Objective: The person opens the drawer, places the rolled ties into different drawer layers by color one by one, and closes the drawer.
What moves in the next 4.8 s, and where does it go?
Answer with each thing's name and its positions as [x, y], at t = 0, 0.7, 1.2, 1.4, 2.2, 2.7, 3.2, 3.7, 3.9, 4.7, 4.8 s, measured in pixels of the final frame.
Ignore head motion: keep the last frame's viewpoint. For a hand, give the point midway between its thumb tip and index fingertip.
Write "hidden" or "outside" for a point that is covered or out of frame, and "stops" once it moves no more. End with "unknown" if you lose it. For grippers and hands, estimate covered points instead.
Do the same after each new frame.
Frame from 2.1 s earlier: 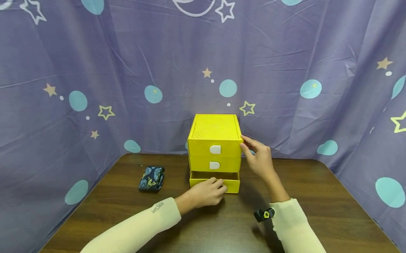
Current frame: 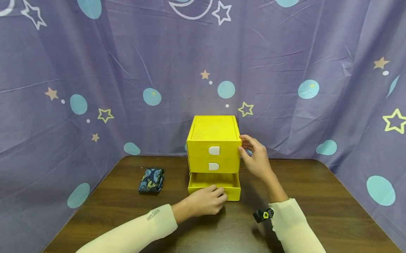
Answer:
yellow drawer with white tab: [214, 185] [214, 186] [214, 189] [215, 190] [215, 193] [215, 194] [215, 196] stops
left hand: [216, 200] [217, 205] [217, 210] [217, 213] [218, 218] [219, 223] [218, 226] [219, 229] [218, 230] [218, 225] [217, 223]

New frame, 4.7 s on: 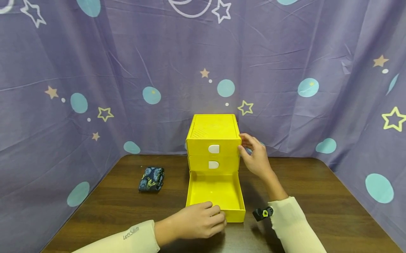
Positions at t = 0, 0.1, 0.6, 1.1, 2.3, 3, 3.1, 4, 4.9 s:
rolled navy floral tie: [152, 179] [152, 179] [152, 179] [152, 179] [156, 178] [161, 177] [160, 177] [161, 170] [159, 158]
left hand: [218, 223] [217, 221] [201, 203] [177, 187] [152, 182] [156, 178] [156, 179] [155, 172] [152, 161]

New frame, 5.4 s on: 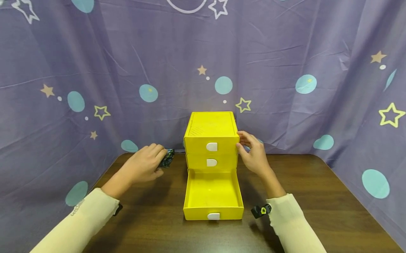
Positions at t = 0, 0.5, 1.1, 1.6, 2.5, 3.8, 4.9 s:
rolled navy floral tie: [166, 158] [179, 163] [193, 170] [202, 175] [217, 180] [218, 188] hidden
left hand: [159, 161] [171, 166] [184, 173] [193, 179] [209, 183] [214, 188] [219, 190]

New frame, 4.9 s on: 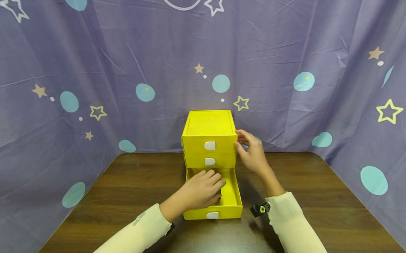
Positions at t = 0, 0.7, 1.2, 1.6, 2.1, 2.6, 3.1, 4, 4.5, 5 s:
yellow drawer with white tab: [212, 192] [212, 192] [212, 192] [211, 192] [212, 192] [211, 191] [210, 190] [210, 187] [210, 185] [210, 184]
left hand: [218, 190] [221, 211] [216, 222] [213, 225] [213, 222] [213, 219] [213, 217] [212, 209] [211, 205] [211, 201]

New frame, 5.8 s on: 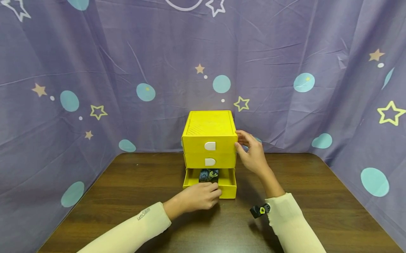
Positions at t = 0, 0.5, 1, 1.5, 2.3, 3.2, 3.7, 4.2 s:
left hand: [212, 195] [211, 192] [211, 189] [212, 187] [212, 185] [211, 182] stops

